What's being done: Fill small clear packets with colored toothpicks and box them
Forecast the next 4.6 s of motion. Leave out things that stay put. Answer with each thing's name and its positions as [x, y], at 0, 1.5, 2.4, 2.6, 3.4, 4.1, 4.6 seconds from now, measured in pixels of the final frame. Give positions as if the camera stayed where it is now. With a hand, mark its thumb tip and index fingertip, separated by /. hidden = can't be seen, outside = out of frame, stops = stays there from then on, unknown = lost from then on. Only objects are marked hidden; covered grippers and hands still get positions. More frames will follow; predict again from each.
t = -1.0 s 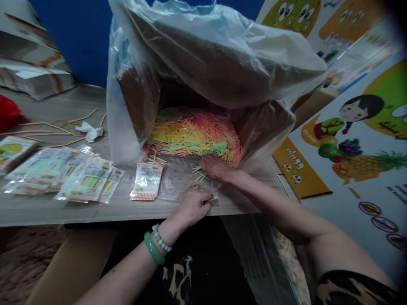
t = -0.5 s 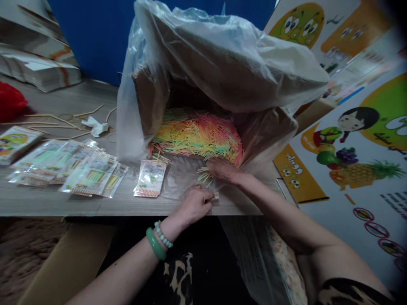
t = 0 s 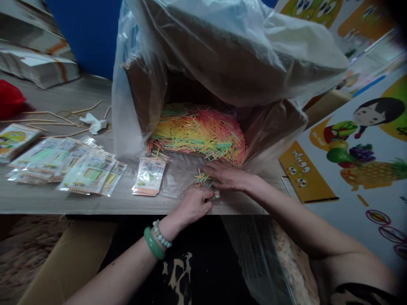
small clear printed packet: [213, 195] [187, 180] [188, 200] [189, 203] [186, 206] [182, 175] [170, 165]
small bunch of colored toothpicks: [203, 178] [194, 163] [204, 161] [193, 173] hidden hidden [189, 165]
left hand: [207, 202]/[206, 207] [185, 180]/[190, 184] unknown
right hand: [210, 181]/[202, 174] [189, 170]/[187, 168] [201, 162]/[198, 162] [193, 177]/[190, 176] unknown

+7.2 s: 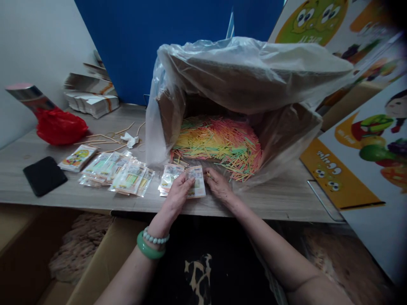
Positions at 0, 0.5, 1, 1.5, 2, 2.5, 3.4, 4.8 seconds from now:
small bunch of colored toothpicks: [213, 173] [216, 175] [211, 168] [208, 173] [207, 176] [206, 177] hidden hidden
left hand: [199, 177]/[199, 175] [203, 183]/[201, 184] [208, 185]/[197, 192] [205, 185]/[197, 190] [205, 186]/[194, 193] [208, 189]/[196, 196] [198, 176]/[202, 172] [131, 182]/[127, 185]
right hand: [204, 176]/[202, 175] [213, 166]/[214, 170] [211, 155]/[211, 158] [211, 164]/[211, 168] [211, 163]/[212, 167] [209, 163]/[211, 166] [203, 179]/[206, 181] [142, 182]/[144, 181]

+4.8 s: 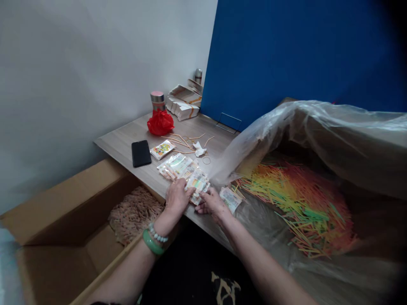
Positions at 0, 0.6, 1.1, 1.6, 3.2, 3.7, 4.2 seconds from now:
stack of filled toothpick packets: [198, 184] [199, 184] [203, 185] [202, 187] [204, 186] [204, 191] [202, 190]

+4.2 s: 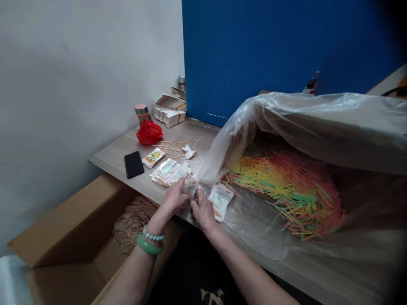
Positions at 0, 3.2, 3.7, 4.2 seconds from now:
stack of filled toothpick packets: [191, 191] hidden [116, 243] [117, 240]

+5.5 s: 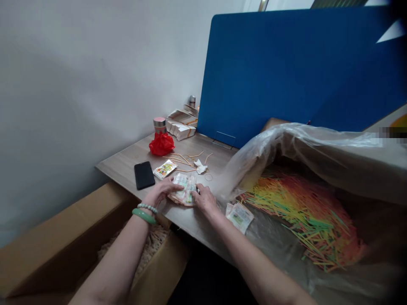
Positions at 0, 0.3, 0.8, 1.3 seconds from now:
stack of filled toothpick packets: [183, 190] [181, 196] [184, 200] [187, 200]
left hand: [185, 187]/[184, 182] [179, 199]/[178, 186] [187, 215]/[181, 191] [189, 213]/[185, 195]
right hand: [193, 192]/[195, 188] [189, 197]/[192, 189] [190, 212]/[190, 193] [189, 211]/[190, 195]

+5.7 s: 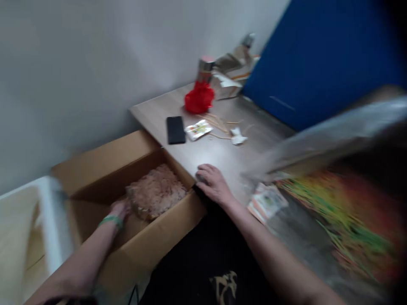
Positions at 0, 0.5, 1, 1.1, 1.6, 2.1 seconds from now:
right hand: [198, 183]/[195, 177] [234, 211]/[232, 210] unknown

